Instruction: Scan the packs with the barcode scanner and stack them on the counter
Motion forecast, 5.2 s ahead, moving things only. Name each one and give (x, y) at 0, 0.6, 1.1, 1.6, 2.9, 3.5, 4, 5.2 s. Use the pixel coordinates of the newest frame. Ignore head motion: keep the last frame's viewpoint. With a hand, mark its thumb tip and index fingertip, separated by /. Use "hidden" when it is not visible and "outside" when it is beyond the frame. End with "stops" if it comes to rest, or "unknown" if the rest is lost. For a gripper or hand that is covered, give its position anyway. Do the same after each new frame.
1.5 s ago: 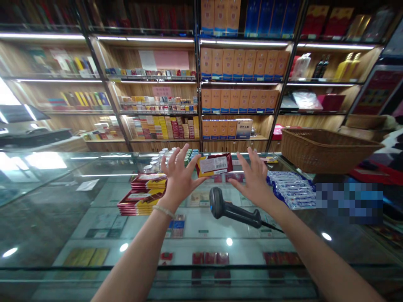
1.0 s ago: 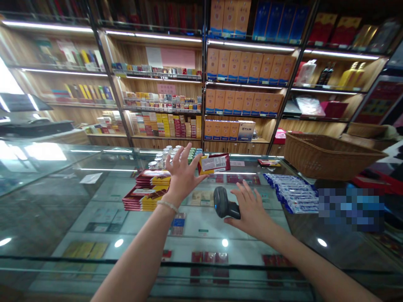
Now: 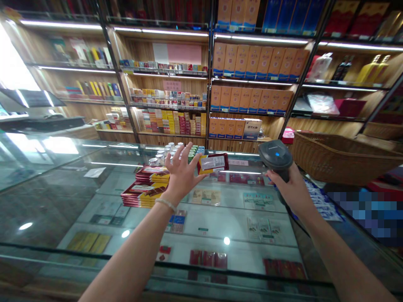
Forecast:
red and yellow pack: (213, 163) (213, 162) (212, 161) (213, 161) (215, 162) (220, 167) (226, 172) (234, 168)
black barcode scanner: (280, 165) (252, 188) (250, 190) (250, 188) (236, 205) (238, 207) stops
left hand: (207, 173)/(201, 155) (208, 173)/(201, 155) (208, 172)/(201, 154) (207, 172)/(201, 154) (210, 173)/(203, 155) (213, 177)/(208, 158) (219, 183)/(215, 161) (223, 179)/(225, 160)
right hand: (270, 171)/(271, 166) (247, 202)/(242, 189) (243, 202)/(242, 190) (243, 199)/(245, 185) (229, 216)/(234, 202) (235, 177)/(241, 154) (239, 183)/(239, 161) (233, 183)/(244, 160)

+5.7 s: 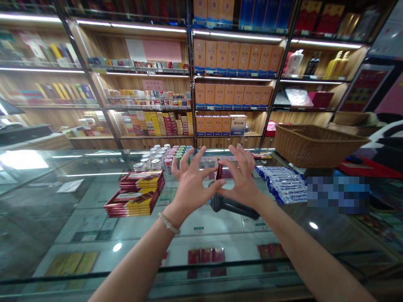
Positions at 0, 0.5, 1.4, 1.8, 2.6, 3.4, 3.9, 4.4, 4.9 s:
red and yellow pack: (219, 171) (222, 171) (221, 169) (225, 167) (232, 160) (275, 148) (266, 150) (263, 154) (262, 154)
left hand: (224, 179)/(217, 173) (215, 174)/(214, 180) (207, 169)/(203, 167) (211, 181)/(206, 155) (217, 172)/(215, 155) (262, 157)/(261, 144) (257, 156)/(255, 147) (261, 161)/(253, 154) (260, 162)/(253, 155)
right hand: (214, 183)/(217, 164) (213, 184)/(214, 166) (228, 178)/(232, 160) (231, 176)/(236, 160) (239, 168)/(241, 151) (283, 157)/(280, 142) (273, 157)/(270, 146) (270, 163)/(265, 154) (269, 161)/(265, 153)

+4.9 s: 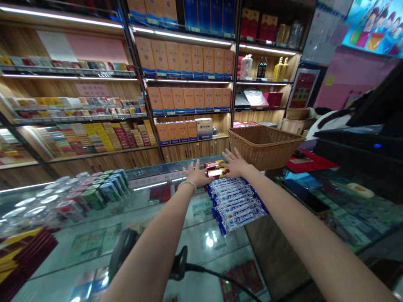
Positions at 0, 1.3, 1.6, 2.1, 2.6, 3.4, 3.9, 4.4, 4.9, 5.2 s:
red and yellow pack: (13, 243) (13, 243) (13, 243) (13, 243) (13, 243) (13, 243) (13, 243) (13, 243) (17, 260) (17, 257)
left hand: (215, 178)/(209, 169) (207, 175)/(203, 161) (193, 174)/(189, 158) (140, 187)/(139, 168) (86, 225)/(95, 205) (9, 242)/(22, 222) outside outside outside outside
right hand: (224, 175)/(221, 165) (217, 174)/(221, 163) (205, 173)/(208, 159) (172, 183)/(178, 166) (141, 210)/(152, 194) (106, 247)/(123, 225) (34, 264)/(71, 229) outside/(47, 238) outside/(59, 238) outside/(56, 238)

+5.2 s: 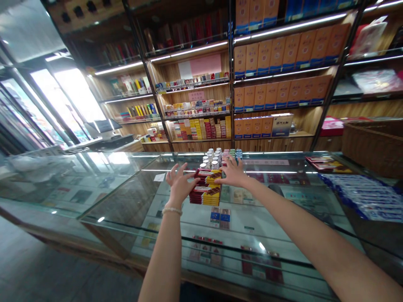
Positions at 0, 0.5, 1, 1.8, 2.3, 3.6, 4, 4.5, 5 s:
red and yellow pack: (208, 174) (219, 161) (242, 155) (278, 157) (280, 162) (284, 170) (282, 169) (288, 176) (281, 168)
left hand: (198, 178)/(196, 176) (206, 169)/(202, 165) (228, 164)/(223, 160) (264, 165)/(259, 158) (265, 170)/(260, 164) (277, 175)/(277, 160) (276, 174)/(275, 158) (286, 181)/(285, 162) (285, 179)/(278, 157)
right hand: (213, 181)/(219, 171) (225, 168)/(230, 154) (252, 162)/(254, 148) (289, 165)/(293, 150) (292, 171)/(295, 155) (286, 178)/(291, 162) (297, 172)/(302, 147) (290, 177)/(286, 159) (290, 176)/(293, 158)

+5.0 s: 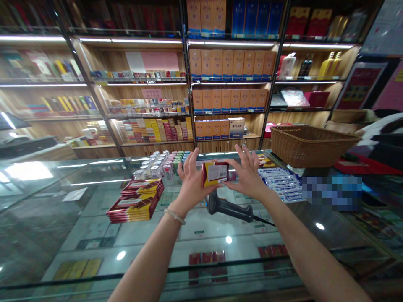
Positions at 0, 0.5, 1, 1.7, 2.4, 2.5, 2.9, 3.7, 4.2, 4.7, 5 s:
black barcode scanner: (225, 207) (225, 207) (225, 207) (224, 205) (231, 182) (237, 170) (245, 169) (234, 182) (233, 178) (223, 196) (222, 201)
red and yellow pack: (216, 173) (218, 171) (218, 170) (209, 166) stops
left hand: (219, 184)/(213, 162) (214, 181)/(203, 155) (209, 181)/(206, 162) (202, 178)/(198, 161) (198, 178)/(193, 162) stops
right hand: (225, 180)/(226, 163) (230, 179)/(230, 163) (229, 177)/(229, 161) (219, 219)/(222, 192) (233, 191)/(230, 184) (237, 180)/(237, 175) (237, 177)/(241, 174) (231, 192)/(230, 182) (232, 188)/(232, 178) (225, 205)/(222, 192) (223, 209)/(222, 197)

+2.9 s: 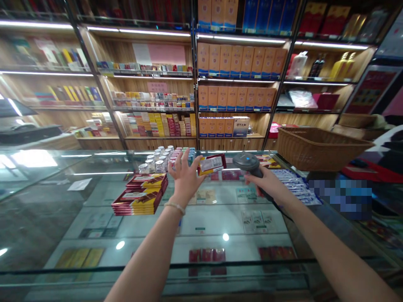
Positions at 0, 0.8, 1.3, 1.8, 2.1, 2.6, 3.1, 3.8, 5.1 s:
black barcode scanner: (253, 169) (241, 181) (241, 177) (229, 194) (227, 199) (227, 202) (230, 204) stops
red and yellow pack: (212, 164) (211, 165) (211, 165) (211, 164) (211, 164) (212, 164) (218, 164) (224, 165) (225, 167)
left hand: (205, 175)/(201, 159) (204, 174)/(200, 159) (204, 175)/(200, 159) (203, 174)/(200, 159) (204, 174)/(200, 159) (205, 174)/(200, 158) (210, 174)/(206, 157) (211, 173)/(211, 152) (228, 175)/(223, 170)
right hand: (244, 176)/(247, 174) (237, 191)/(235, 181) (238, 188)/(238, 177) (229, 204)/(227, 191) (227, 208)/(227, 196) (221, 214)/(224, 193) (232, 171)/(234, 149) (233, 174)/(238, 158) (224, 180)/(225, 164)

